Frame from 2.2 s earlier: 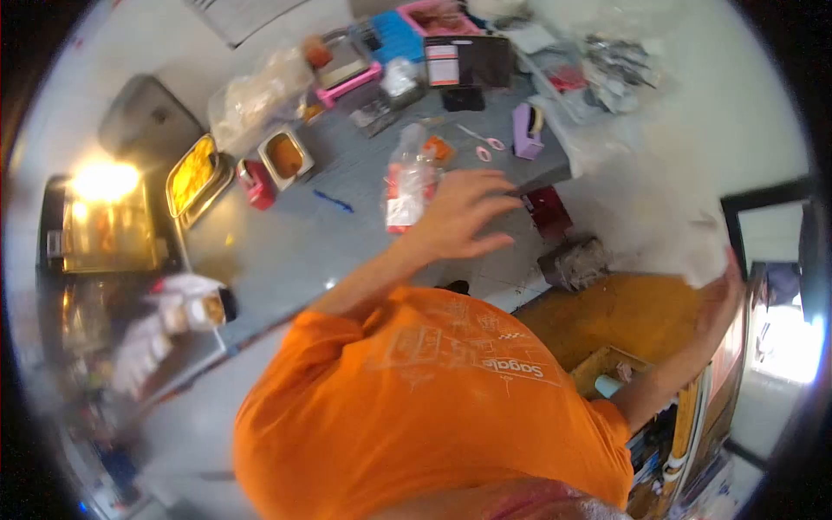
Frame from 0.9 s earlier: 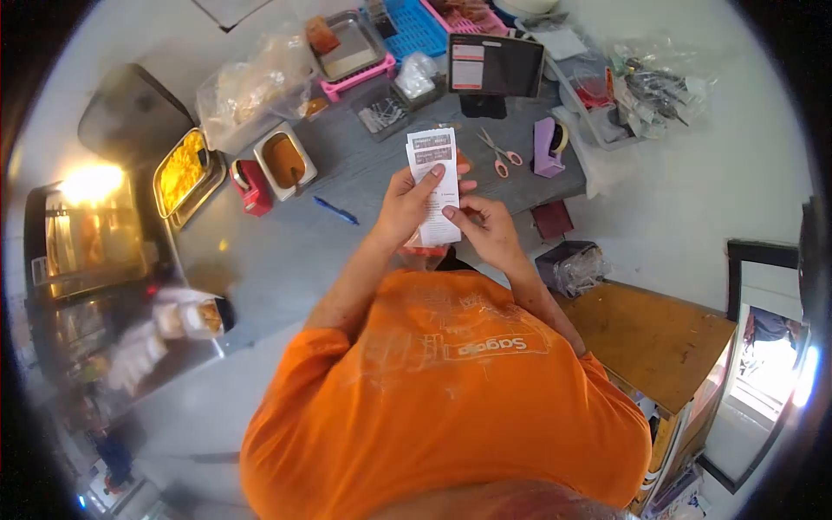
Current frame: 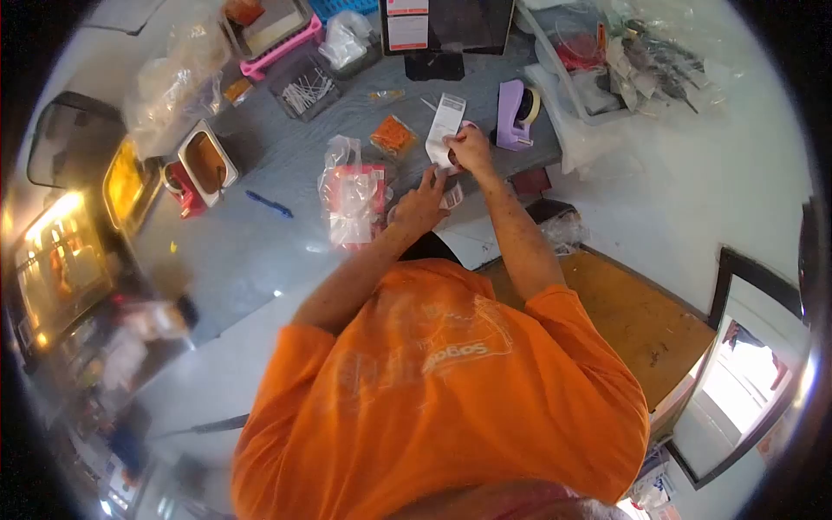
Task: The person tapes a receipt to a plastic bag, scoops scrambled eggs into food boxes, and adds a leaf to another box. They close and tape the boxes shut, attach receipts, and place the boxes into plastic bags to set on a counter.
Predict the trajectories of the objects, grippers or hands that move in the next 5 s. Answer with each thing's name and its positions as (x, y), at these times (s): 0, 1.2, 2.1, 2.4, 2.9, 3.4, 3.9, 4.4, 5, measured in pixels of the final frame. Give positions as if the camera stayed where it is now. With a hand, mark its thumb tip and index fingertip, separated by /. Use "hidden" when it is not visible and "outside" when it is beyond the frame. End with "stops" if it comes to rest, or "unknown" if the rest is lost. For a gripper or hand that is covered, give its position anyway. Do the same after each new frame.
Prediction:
long white receipt: (450, 198) (449, 179) (440, 213) (438, 216) (381, 211) (372, 220) stops
pink-handled scissors: (462, 131) (483, 116) (458, 127) stops
left hand: (445, 211)/(444, 173) (445, 183)/(443, 159) (441, 213)/(444, 208) (440, 215)/(442, 209) (378, 234)/(376, 241) (362, 255)/(365, 260) (354, 268)/(358, 266) stops
right hand: (445, 138)/(457, 139) (480, 124)/(487, 117) (529, 137)/(526, 137) (522, 162)/(529, 158) (374, 151)/(374, 144) (518, 135)/(536, 133) (533, 154)/(529, 149) (521, 151)/(521, 148) (533, 157)/(530, 154)

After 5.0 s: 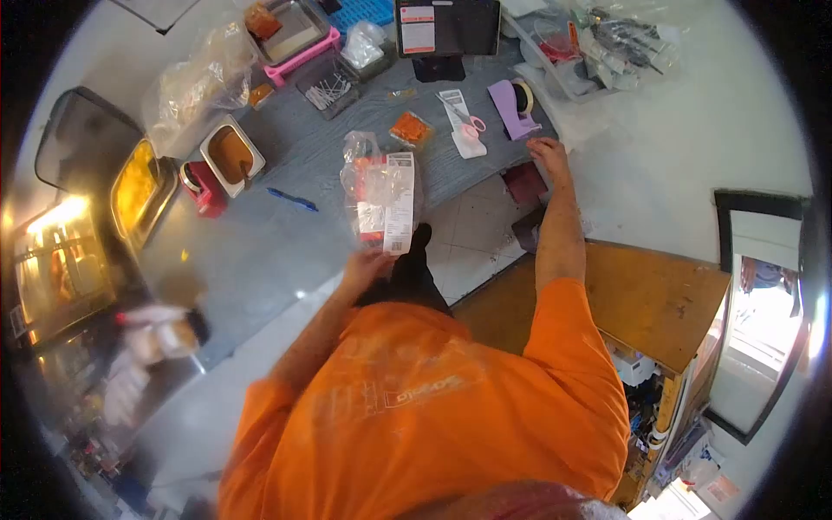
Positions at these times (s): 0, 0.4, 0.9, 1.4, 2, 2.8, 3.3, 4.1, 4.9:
clear plastic bag with red food box: (378, 196) (378, 196) (379, 193) (447, 204) (748, 347) hidden hidden hidden hidden
long white receipt: (399, 203) (399, 202) (399, 198) (477, 231) hidden hidden hidden hidden hidden
food box with white rice and fried chicken: hidden hidden hidden hidden hidden (141, 376) (141, 376) (143, 364) (196, 387)
white order receipt: hidden hidden hidden hidden hidden hidden (141, 435) (125, 399) (166, 401)
left hand: (387, 253)/(393, 254) (388, 254)/(393, 253) (378, 247)/(367, 238) (449, 224)/(459, 207) (543, 385)/(554, 361) (350, 472)/(342, 458) (260, 473)/(254, 465) (159, 436)/(159, 429) (140, 349)/(146, 344)
right hand: (535, 138)/(532, 137) (492, 181)/(491, 182) (390, 244)/(400, 251) (444, 268)/(453, 242) (735, 274)/(731, 268) (419, 415)/(413, 401) (209, 420)/(210, 410) (148, 365)/(156, 361) (216, 408)/(219, 404)

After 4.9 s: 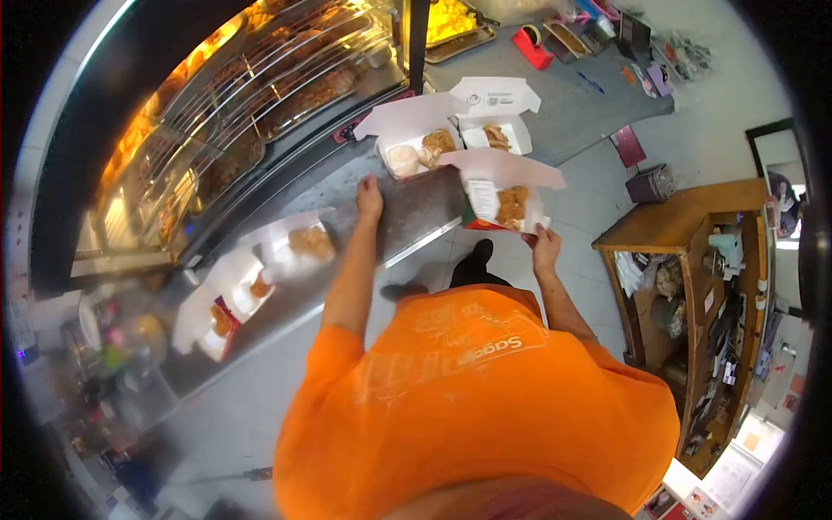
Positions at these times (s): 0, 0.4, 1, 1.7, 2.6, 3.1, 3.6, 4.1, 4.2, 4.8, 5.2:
blue pen: (591, 82) (591, 82) (591, 82) (591, 82) hidden hidden hidden hidden (620, 83) (634, 87) (631, 89)
food box with white rice and fried chicken: (502, 204) (588, 160) (573, 101) (576, 98) (608, 91) stops
food box with pinkish rice and fried chicken: (420, 152) (422, 152) (425, 156) (412, 176) (573, 108) (566, 112) stops
white order receipt: (482, 199) (577, 150) (563, 89) (570, 82) (613, 86) (642, 78) (655, 71) (647, 79) (637, 88) (615, 84) (615, 84)
left hand: (371, 173)/(370, 178) (371, 147)/(372, 158) (375, 160)/(374, 167) (368, 185)/(363, 188) (557, 104)/(548, 113) (641, 83)/(627, 69) (652, 73)/(632, 56) (655, 89)/(647, 78) (646, 101)/(637, 87) (629, 97)/(619, 81) (632, 102)/(619, 80)
right hand: (540, 223)/(532, 227) (614, 179)/(607, 183) (580, 116)/(580, 120) (594, 99)/(599, 105) (616, 86)/(619, 87) (639, 73)/(636, 75) (607, 84)/(601, 76) (610, 84)/(604, 75) (624, 87)/(617, 79) (632, 80)/(628, 82) (628, 80)/(626, 86)

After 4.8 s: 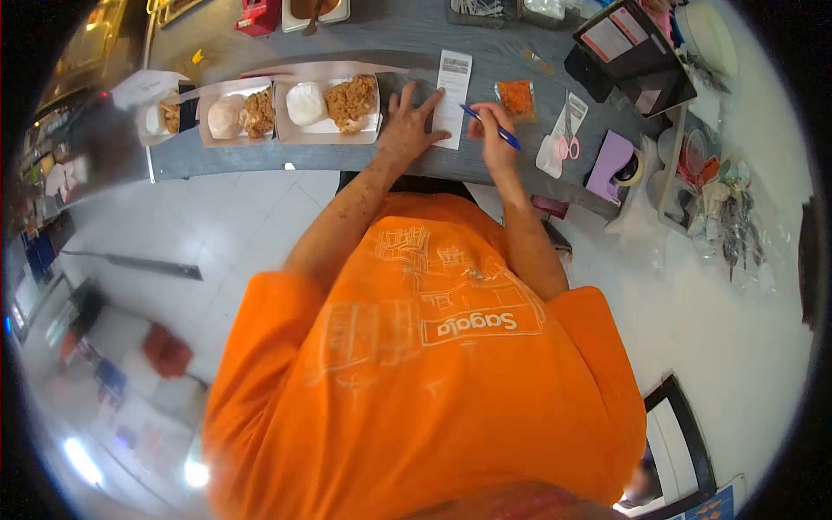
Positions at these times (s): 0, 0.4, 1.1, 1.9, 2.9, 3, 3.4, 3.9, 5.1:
blue pen: (491, 126) (486, 124) (450, 100) hidden (456, 98) stops
green leaf in clear wrap: hidden hidden hidden hidden hidden hidden outside (208, 99) (235, 117)
left hand: (444, 134)/(443, 94) (442, 146)/(442, 92) (444, 150)/(431, 93) (148, 130)/(153, 116) outside outside unknown
right hand: (485, 110)/(473, 108) (477, 105)/(469, 114) (459, 109)/(449, 88) unknown

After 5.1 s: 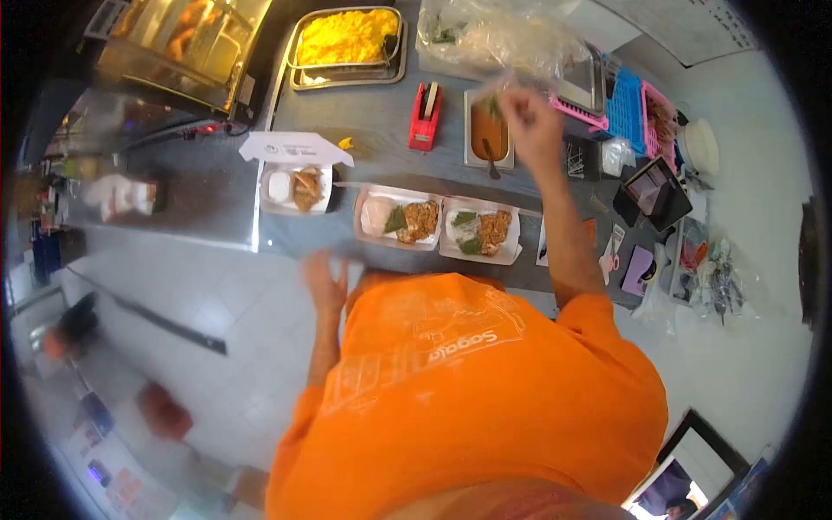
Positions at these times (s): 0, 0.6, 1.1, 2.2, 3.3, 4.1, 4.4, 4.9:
green leaf piece: (471, 244) (463, 244) (474, 110) hidden hidden hidden hidden hidden
black serving scoop: (390, 45) (390, 45) (390, 45) (373, 58) (365, 41) (408, 196) (400, 100) (356, 72)
left hand: (344, 261)/(332, 251) (347, 265)/(339, 257) (320, 190)/(316, 182) (343, 134)/(340, 120) (310, 212)/(309, 204) (324, 235)/(321, 229) (327, 230)/(324, 224) (324, 219)/(323, 212)
right hand: (503, 103)/(505, 99) (473, 233)/(472, 227) (497, 104)/(499, 99) (378, 49)/(376, 51) (381, 60)/(379, 61) (424, 224)/(423, 216) (405, 136)/(404, 128) (366, 78)/(365, 78)

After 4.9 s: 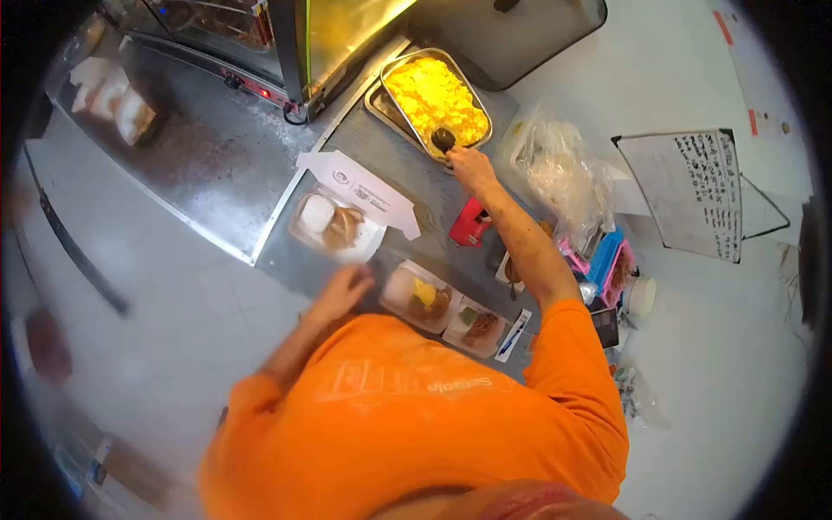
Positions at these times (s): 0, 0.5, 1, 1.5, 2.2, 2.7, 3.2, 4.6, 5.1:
black serving scoop: (443, 139) (439, 142) (435, 138) (455, 134) (506, 350) (511, 336) (498, 167) hidden hidden
left hand: (371, 283)/(368, 273) (382, 287)/(378, 276) (371, 298)/(368, 287) (369, 302)/(365, 289) (384, 302)/(380, 289) (388, 301)/(383, 289) (385, 290)/(380, 284) (419, 321)/(412, 319) (426, 317)/(419, 316)
right hand: (458, 158)/(454, 156) (453, 148)/(450, 148) (444, 153)/(443, 148) (467, 145)/(463, 143) (504, 362)/(504, 357) (495, 349)/(499, 344) (478, 166)/(477, 160) (611, 280)/(611, 279) (608, 278)/(609, 276)

